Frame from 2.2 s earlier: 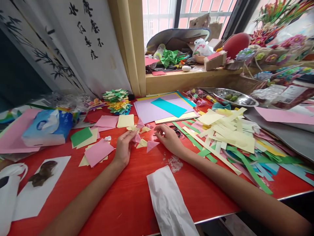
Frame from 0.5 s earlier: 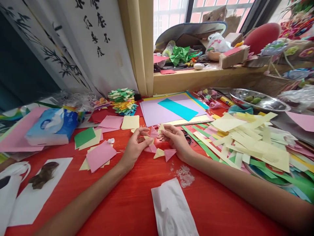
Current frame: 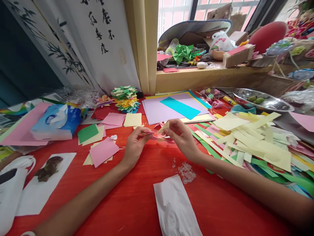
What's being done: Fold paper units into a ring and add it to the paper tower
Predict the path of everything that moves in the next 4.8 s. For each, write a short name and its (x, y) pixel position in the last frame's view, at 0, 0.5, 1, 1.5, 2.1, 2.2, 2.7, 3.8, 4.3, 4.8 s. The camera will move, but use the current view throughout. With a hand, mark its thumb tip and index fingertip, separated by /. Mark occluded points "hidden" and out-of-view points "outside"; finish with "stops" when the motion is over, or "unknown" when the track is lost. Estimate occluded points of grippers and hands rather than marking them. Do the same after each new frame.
pink and yellow origami chain: (155, 136) (154, 136) (154, 136) (154, 137) (152, 146) (153, 148) (153, 150) (155, 157) (153, 153) (151, 152)
folded yellow paper unit: (163, 129) (162, 131) (163, 134) (161, 135) (162, 129) (162, 130) (162, 133) hidden hidden hidden
left hand: (154, 134)/(153, 134) (154, 135)/(156, 134) (153, 134)/(155, 135) (154, 135)/(155, 136) (151, 135)/(151, 130) (153, 135)/(152, 131) (156, 136)/(156, 134) (160, 140)/(158, 144) (157, 137)/(155, 139) (153, 134)/(152, 133)
right hand: (166, 130)/(167, 128) (167, 131)/(164, 130) (169, 135)/(162, 135) (169, 134)/(161, 135) (163, 130)/(166, 138) (163, 131)/(167, 140) (161, 134)/(166, 142) (168, 127)/(158, 120) (163, 126)/(162, 128) (166, 127)/(162, 126)

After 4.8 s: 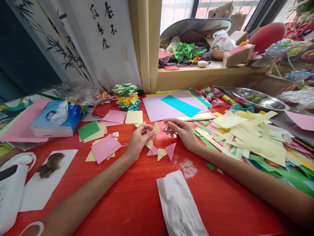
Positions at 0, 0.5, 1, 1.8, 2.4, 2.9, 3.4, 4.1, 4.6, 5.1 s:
pink and yellow origami chain: (154, 149) (154, 149) (157, 140) (158, 135) stops
folded pink paper unit: (166, 125) (167, 125) (169, 120) (167, 127) (167, 125) (167, 124) (166, 130) (167, 134) stops
right hand: (169, 123)/(164, 123) (167, 127)/(166, 128) (169, 124)/(165, 118) (167, 129)/(160, 128) (167, 128)/(161, 129) (167, 126)/(162, 130) (167, 133)/(163, 133) (168, 135)/(163, 134) (170, 132)/(164, 133) (170, 133)/(164, 132)

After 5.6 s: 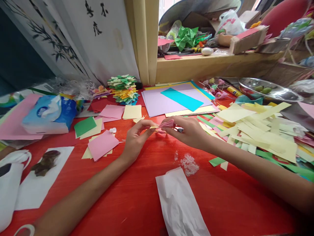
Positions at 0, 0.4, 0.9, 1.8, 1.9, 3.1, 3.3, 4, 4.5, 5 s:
pink and yellow origami chain: (158, 132) (158, 132) (158, 131) (158, 132) (158, 132) (156, 133) (155, 134) (156, 134) (156, 135) (161, 142)
folded pink paper unit: (167, 123) (168, 123) (169, 120) (170, 120) (170, 120) (168, 131) (167, 134) (167, 131) (168, 125) (167, 125)
left hand: (155, 127)/(156, 127) (157, 129)/(157, 128) (157, 130)/(158, 129) (156, 130)/(157, 132) (156, 130)/(157, 132) (157, 133)/(156, 131) (157, 134)/(155, 132) (158, 134)/(155, 132) stops
right hand: (165, 129)/(162, 128) (163, 128)/(162, 131) (164, 125)/(162, 131) (164, 125)/(164, 131) (164, 125)/(164, 131) (167, 132)/(162, 134) (167, 134)/(162, 135) (167, 131)/(165, 134) (166, 128)/(167, 135) (165, 125)/(177, 138)

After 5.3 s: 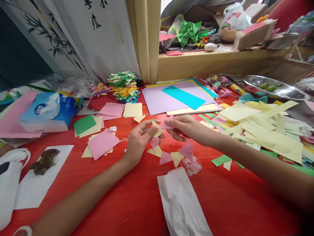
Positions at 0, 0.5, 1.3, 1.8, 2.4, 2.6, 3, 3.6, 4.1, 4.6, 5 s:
pink and yellow origami chain: (162, 153) (157, 153) (156, 141) (158, 150) (160, 152) (160, 152) (158, 147) (157, 145) (156, 143) (158, 159) (158, 159)
folded yellow paper unit: (139, 119) (139, 119) (139, 119) (139, 119) (139, 119) (139, 119) (139, 119) (139, 119) (139, 119) (141, 119) (159, 121)
left hand: (158, 126)/(161, 123) (158, 125)/(161, 128) (153, 122)/(153, 122) (159, 125)/(159, 127) (161, 128)/(162, 129) (162, 129)/(162, 130) (157, 124)/(157, 123) (158, 127)/(156, 123) (153, 124)/(155, 122) (140, 124)/(141, 117) (154, 128)/(159, 126)
right hand: (165, 119)/(176, 136) (161, 126)/(169, 138) (167, 119)/(171, 132) (163, 125)/(171, 138) (164, 126)/(170, 138) (163, 127)/(170, 139) (165, 123)/(168, 135) (165, 125)/(165, 134) (167, 123)/(167, 130) (166, 125)/(160, 123) (167, 124)/(160, 120)

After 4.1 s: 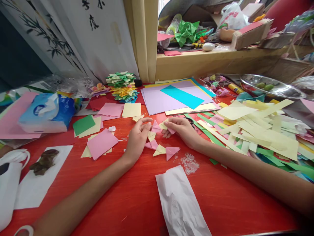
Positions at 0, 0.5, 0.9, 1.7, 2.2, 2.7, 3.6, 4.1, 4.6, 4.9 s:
pink and yellow origami chain: (154, 142) (156, 158) (156, 158) (156, 158) (156, 157) (152, 145) (153, 144) (154, 145) stops
folded yellow paper unit: (138, 118) (139, 118) (157, 120) (160, 132) (167, 119) (169, 118) (166, 122) stops
left hand: (152, 123)/(153, 121) (139, 123)/(140, 116) (152, 128)/(157, 125) (156, 134)/(158, 132) (163, 143)/(164, 126) (154, 128)/(154, 120) (153, 125)/(150, 121) (153, 125)/(151, 121) (154, 126)/(153, 121) (155, 127)/(153, 123)
right hand: (165, 122)/(165, 129) (164, 124)/(159, 123) (165, 124)/(158, 119) (163, 130)/(161, 131) (170, 117)/(171, 121) (171, 116)/(171, 119) (167, 123)/(165, 123) stops

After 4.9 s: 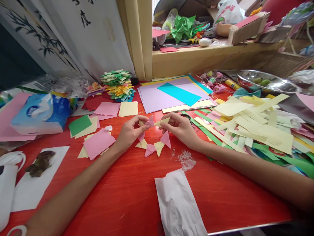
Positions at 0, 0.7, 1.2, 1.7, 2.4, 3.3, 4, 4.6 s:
pink and yellow origami chain: (151, 146) (153, 150) (153, 145) (148, 122) (160, 124) (160, 123) (154, 123) (158, 131)
folded yellow paper unit: (162, 121) (162, 122) (163, 118) (166, 111) hidden (165, 130) (170, 129) (173, 128)
left hand: (151, 125)/(149, 122) (153, 128)/(149, 126) (148, 123)/(145, 122) (131, 112)/(130, 112) (145, 118)/(143, 116) (150, 122)/(148, 122) (138, 116)/(135, 118) (145, 121)/(145, 121)
right hand: (163, 123)/(160, 123) (162, 125)/(160, 124) (164, 121)/(161, 118) (166, 120)/(166, 114) (159, 125)/(161, 130) (160, 123)/(163, 130) (157, 131)/(158, 129) (166, 114)/(164, 110)

